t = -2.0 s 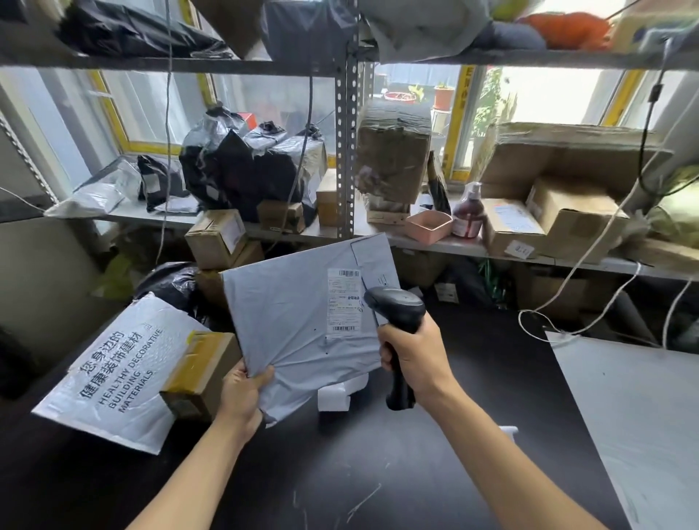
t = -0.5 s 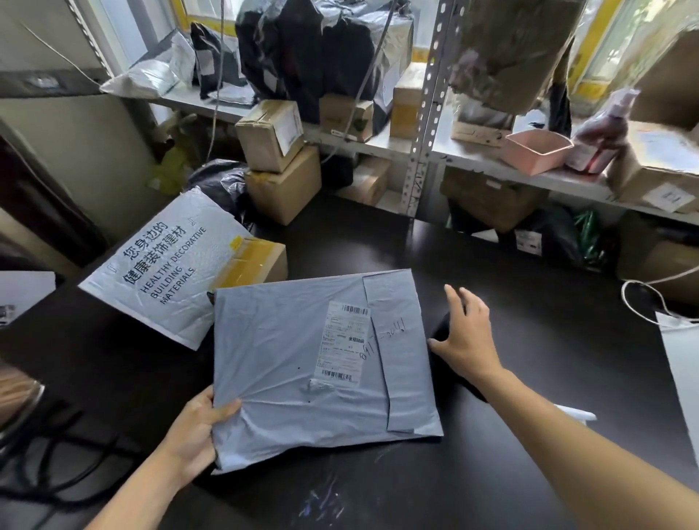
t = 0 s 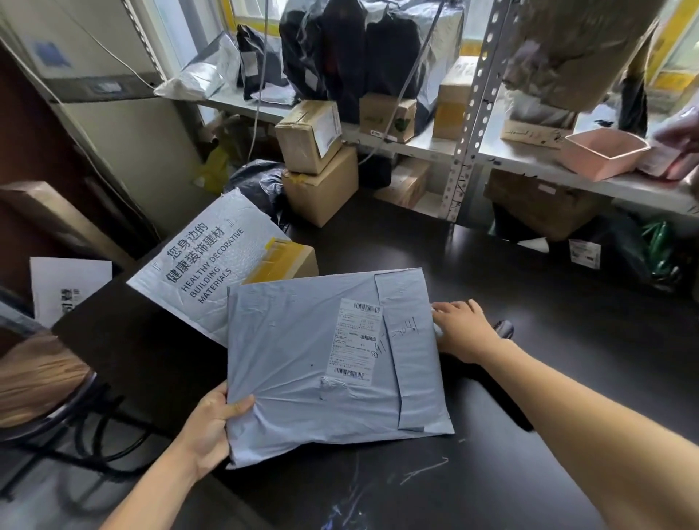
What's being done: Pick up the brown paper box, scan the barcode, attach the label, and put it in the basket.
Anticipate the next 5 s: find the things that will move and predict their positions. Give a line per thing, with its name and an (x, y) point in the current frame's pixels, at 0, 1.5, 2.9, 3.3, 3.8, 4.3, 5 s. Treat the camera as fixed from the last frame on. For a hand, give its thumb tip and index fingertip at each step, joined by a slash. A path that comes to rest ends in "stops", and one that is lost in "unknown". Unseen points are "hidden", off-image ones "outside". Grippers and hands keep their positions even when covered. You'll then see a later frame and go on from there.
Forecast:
gray packaging bag: (336, 364) (407, 345) stops
long white label strip: (437, 327) (388, 301) (357, 328) (351, 332) (350, 343) (322, 330) (315, 319)
white printed return sticker: hidden hidden hidden (367, 289) (344, 274) (322, 260) (383, 298)
left hand: (257, 398)/(264, 376) (391, 281)/(395, 289) (347, 306)/(351, 308) (355, 290)/(355, 285) (371, 291)/(367, 290) (311, 248)/(313, 257) (375, 292)/(369, 275)
right hand: (427, 338)/(423, 309) (388, 322)/(393, 312) (372, 295)/(374, 308) (374, 305)/(368, 304) (372, 303)/(356, 304) (352, 297)/(348, 313) (392, 296)/(388, 309)

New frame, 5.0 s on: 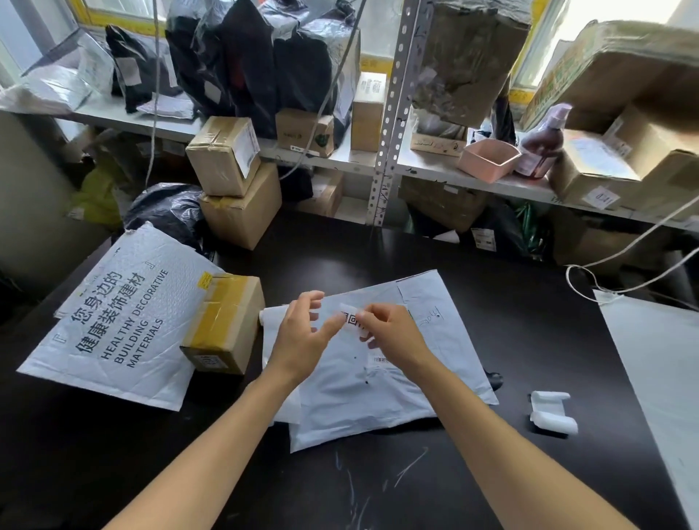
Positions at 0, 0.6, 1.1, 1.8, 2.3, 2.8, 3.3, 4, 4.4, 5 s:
gray packaging bag: (377, 366) (377, 366) (377, 366) (377, 366) (398, 355) (521, 389) outside outside outside outside
white printed return sticker: (351, 319) (397, 385) (414, 387) (408, 386) (412, 383) (515, 419) outside hidden outside outside
left hand: (343, 315)/(330, 298) (390, 378)/(387, 387) (407, 378)/(386, 376) (395, 396)/(372, 381) (386, 380)/(368, 378) (412, 352)/(406, 358) (618, 466)/(626, 476) outside outside outside
right hand: (359, 314)/(358, 329) (403, 377)/(417, 389) (421, 373)/(439, 375) (429, 354)/(457, 335) (456, 339)/(465, 338) (621, 387)/(613, 366) outside unknown

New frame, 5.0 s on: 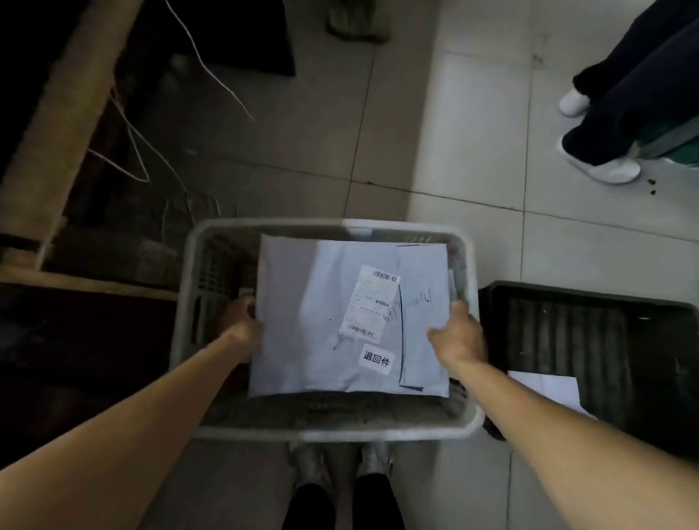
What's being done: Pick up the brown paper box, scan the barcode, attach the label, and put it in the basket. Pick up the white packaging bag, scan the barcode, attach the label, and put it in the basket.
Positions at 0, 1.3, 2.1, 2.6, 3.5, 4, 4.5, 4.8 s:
gray packaging bag: (352, 317) (372, 305) (372, 305) hidden hidden hidden hidden hidden
white printed return sticker: (377, 358) (408, 350) hidden hidden hidden hidden hidden hidden
left hand: (265, 320)/(262, 312) (312, 325)/(322, 284) unknown
right hand: (434, 328)/(447, 315) (420, 340)/(418, 305) unknown

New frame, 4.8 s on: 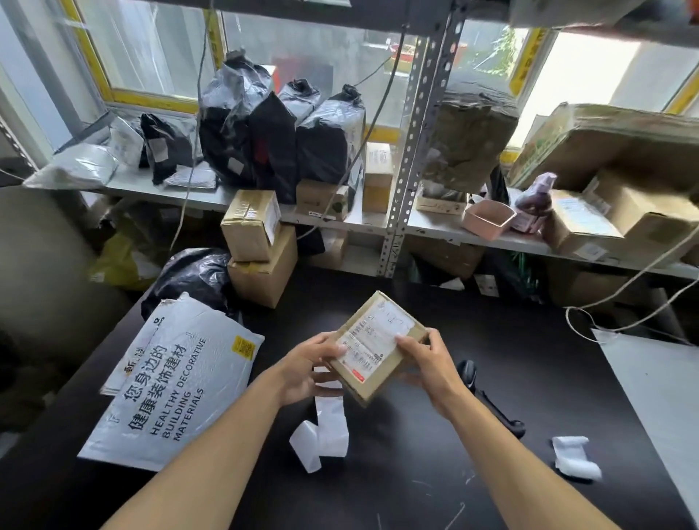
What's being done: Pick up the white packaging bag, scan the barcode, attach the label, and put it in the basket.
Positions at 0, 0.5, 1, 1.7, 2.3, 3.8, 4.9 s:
black barcode scanner: (486, 402) (486, 402) (486, 402) (461, 380) (469, 385) (455, 405) (463, 405)
long white label strip: (325, 426) (325, 426) (325, 426) (325, 426) (325, 426) (331, 399) (339, 426)
brown box with yellow tape: (374, 346) (377, 340) (374, 350) (395, 373) (378, 353) (398, 410) (398, 410)
left hand: (347, 352)/(350, 343) (352, 322)/(352, 336) (383, 344)/(371, 331) (400, 375)/(374, 352) (396, 362)/(347, 332) (334, 400)/(337, 415) (317, 371)/(330, 373)
right hand: (395, 335)/(405, 338) (404, 360)/(411, 341) (429, 366)/(438, 372) (459, 391)/(457, 382) (455, 389)/(465, 392) (459, 401)/(463, 391) (341, 420)/(345, 416)

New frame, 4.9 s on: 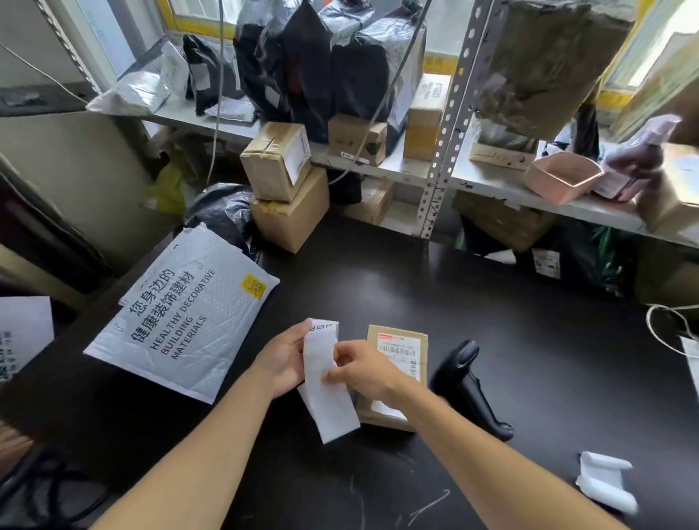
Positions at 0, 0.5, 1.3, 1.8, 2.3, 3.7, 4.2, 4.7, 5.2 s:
long white label strip: (325, 380) (314, 384) (304, 413) (321, 412) (323, 410) (323, 411) (315, 405) (315, 408) (320, 392)
white printed return sticker: hidden hidden hidden hidden hidden (318, 334) (318, 324) (322, 333) (285, 313)
left hand: (312, 321)/(328, 326) (319, 342)/(325, 322) (329, 341)/(323, 339) (323, 336)/(326, 339) (322, 338)/(314, 323) (323, 344)/(319, 322) (313, 337)/(313, 330) (318, 337)/(314, 332) (268, 310)/(270, 314)
right hand: (322, 375)/(327, 372) (335, 326)/(339, 329) (324, 340)/(332, 339) (325, 340)/(337, 337) (329, 341)/(344, 337) (330, 340)/(319, 340) (316, 336)/(315, 342) (323, 342)/(314, 341) (344, 341)/(337, 342)

